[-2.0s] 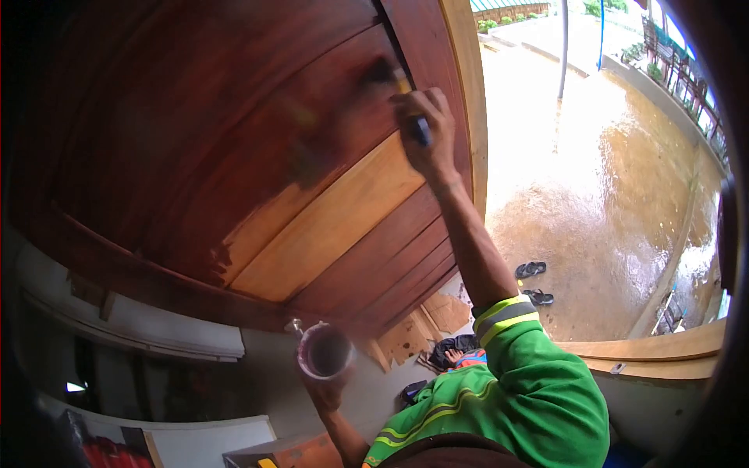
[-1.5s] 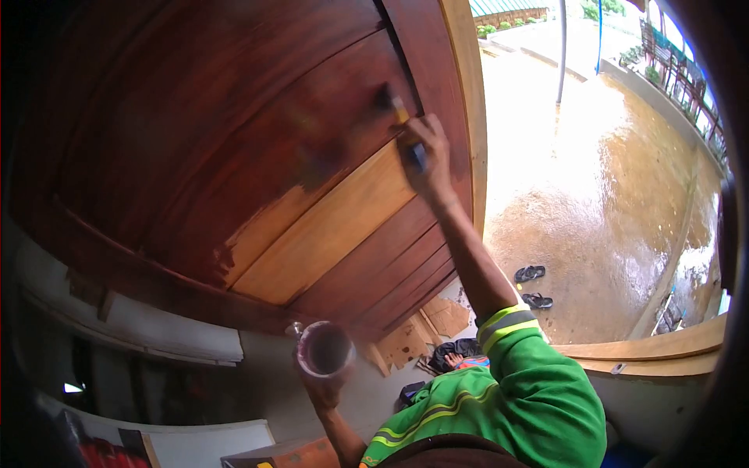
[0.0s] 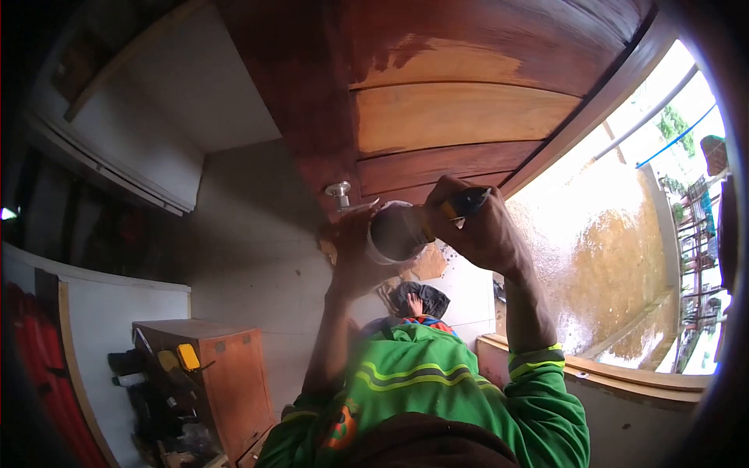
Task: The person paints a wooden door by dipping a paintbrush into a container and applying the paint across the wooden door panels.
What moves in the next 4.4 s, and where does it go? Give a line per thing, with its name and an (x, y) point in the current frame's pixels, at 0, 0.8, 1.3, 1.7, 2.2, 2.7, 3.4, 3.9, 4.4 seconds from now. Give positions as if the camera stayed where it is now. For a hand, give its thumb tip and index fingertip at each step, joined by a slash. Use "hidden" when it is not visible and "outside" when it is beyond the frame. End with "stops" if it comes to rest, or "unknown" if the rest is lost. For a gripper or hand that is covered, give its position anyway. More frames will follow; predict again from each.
paintbrush with yellow and blue handle: (442, 212) (476, 216) (513, 201) (495, 209) (496, 213) (503, 203) (559, 115) (491, 86) (396, 110)
small white plastic paint container: (396, 233) (431, 227) (442, 215) (437, 209) (434, 204) (421, 203) (382, 217) (344, 238) (354, 235)
left hand: (411, 262)/(385, 209) (444, 264)/(425, 207) (451, 242)/(441, 195) (446, 244)/(431, 190) (449, 238)/(415, 181) (432, 238)/(404, 183) (400, 238)/(379, 201) (364, 261)/(334, 222) (376, 257)/(353, 223)
right hand: (429, 214)/(436, 210) (469, 213)/(476, 211) (511, 199)/(509, 196) (519, 205)/(509, 204) (520, 209)/(511, 234) (533, 198)/(516, 213) (563, 119)/(552, 114) (510, 93)/(496, 92) (423, 107)/(419, 99)

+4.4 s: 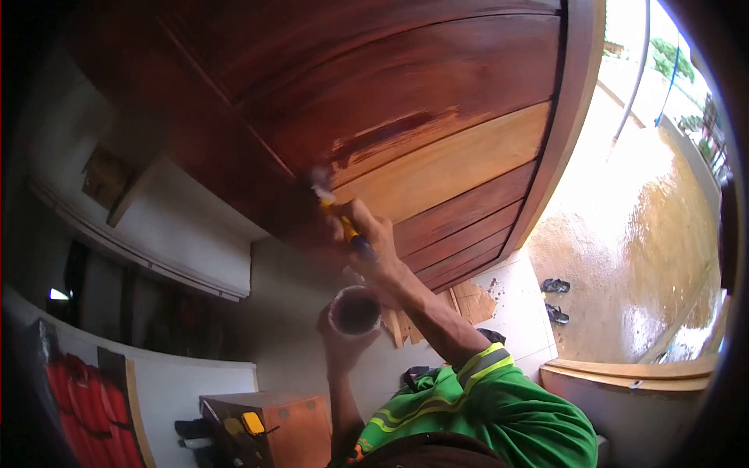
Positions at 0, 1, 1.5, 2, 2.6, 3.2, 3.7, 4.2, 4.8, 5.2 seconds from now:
paintbrush with yellow and blue handle: (338, 215) (532, 124) (496, 138) (403, 187) (453, 161) (485, 148) (353, 196) (381, 171) (416, 167) (337, 202)
small white plastic paint container: (355, 312) (356, 315) (367, 308) (357, 314) (351, 320) (343, 322) (338, 321) (335, 323) (333, 326) (341, 324)
left hand: (377, 328)/(353, 303) (377, 332)/(349, 302) (387, 325)/(366, 299) (382, 330)/(362, 305) (373, 331)/(349, 307) (366, 338)/(337, 311) (361, 332)/(336, 311) (361, 334)/(329, 309) (358, 339)/(325, 313) (363, 340)/(322, 313)
right hand: (361, 204)/(356, 197) (539, 126)/(530, 129) (503, 139)/(494, 137) (418, 185)/(417, 184) (457, 163)/(455, 166) (480, 152)/(476, 150) (349, 212)/(346, 199) (383, 168)/(381, 166) (409, 174)/(408, 175) (328, 200)/(334, 194)

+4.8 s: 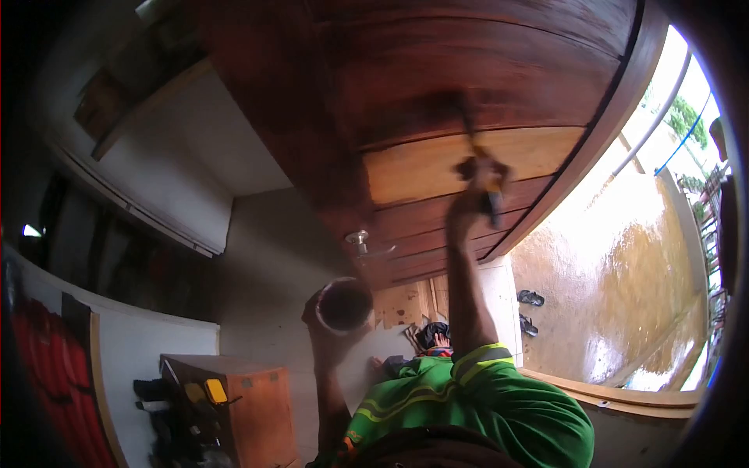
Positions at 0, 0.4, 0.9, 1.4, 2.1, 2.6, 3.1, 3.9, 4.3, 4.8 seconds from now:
paintbrush with yellow and blue handle: (480, 156) (397, 170) (395, 191) (458, 153) (444, 162) (596, 168) (584, 150) (598, 161) (604, 160) (593, 150)
small white plastic paint container: (344, 305) (350, 304) (353, 305) (357, 304) (370, 294) (380, 293) (374, 293) (408, 289) (425, 287) (451, 287)
left hand: (369, 323)/(337, 290) (371, 324)/(331, 289) (374, 325)/(335, 289) (380, 322)/(343, 287) (395, 314)/(377, 282) (398, 316)/(383, 283) (394, 312)/(376, 281) unknown
right hand: (472, 161)/(468, 161) (386, 166)/(395, 161) (393, 184)/(393, 174) (462, 141)/(447, 140) (470, 180)/(453, 171) (597, 172)/(589, 167) (594, 140)/(581, 146) (603, 169)/(595, 164) (611, 166)/(602, 164) (595, 147)/(590, 154)

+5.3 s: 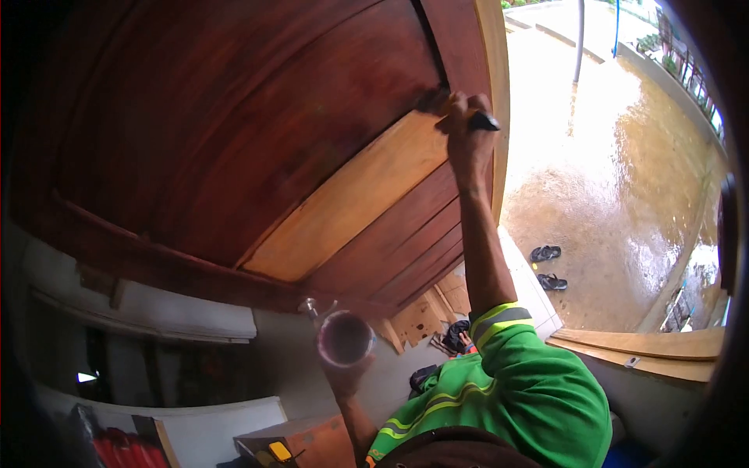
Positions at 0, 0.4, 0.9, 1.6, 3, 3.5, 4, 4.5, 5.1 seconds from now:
paintbrush with yellow and blue handle: (459, 111) (464, 105) (469, 99) (437, 146) (272, 266) (286, 265) (334, 217) (313, 215) (338, 209)
small white plastic paint container: (345, 339) (341, 347) (327, 355) (313, 361) (291, 379) stops
left hand: (373, 354)/(337, 323) (367, 359)/(330, 333) (355, 368)/(320, 342) (336, 377)/(304, 347) (311, 389)/(278, 371) (316, 392)/(277, 368) (319, 392)/(282, 368) stops
right hand: (456, 95)/(457, 109) (457, 92)/(451, 104) (481, 91)/(470, 97) (446, 156)/(436, 156) (272, 262)/(273, 260) (288, 268)/(289, 263) (322, 214)/(329, 214) (298, 205)/(310, 213) (328, 202)/(334, 205)

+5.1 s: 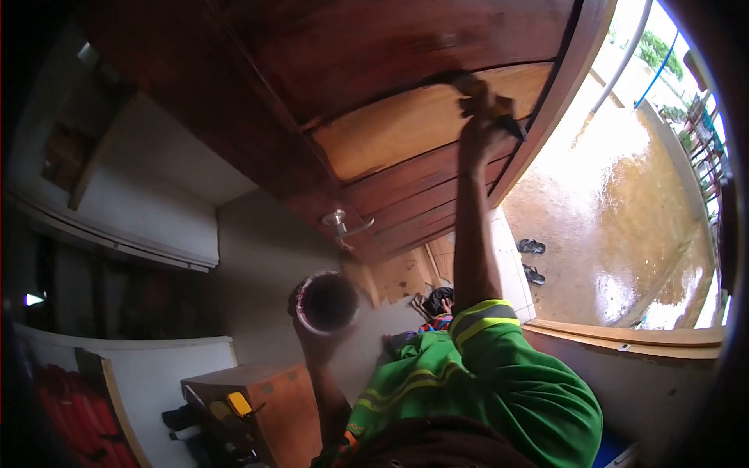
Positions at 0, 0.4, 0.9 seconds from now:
paintbrush with yellow and blue handle: (486, 103) (466, 151) (425, 153)
left hand: (355, 323)/(311, 287) (356, 317)/(311, 269) (329, 295)/(320, 268)
right hand: (482, 91)/(478, 98) (484, 164)/(471, 150) (431, 148)/(416, 147)

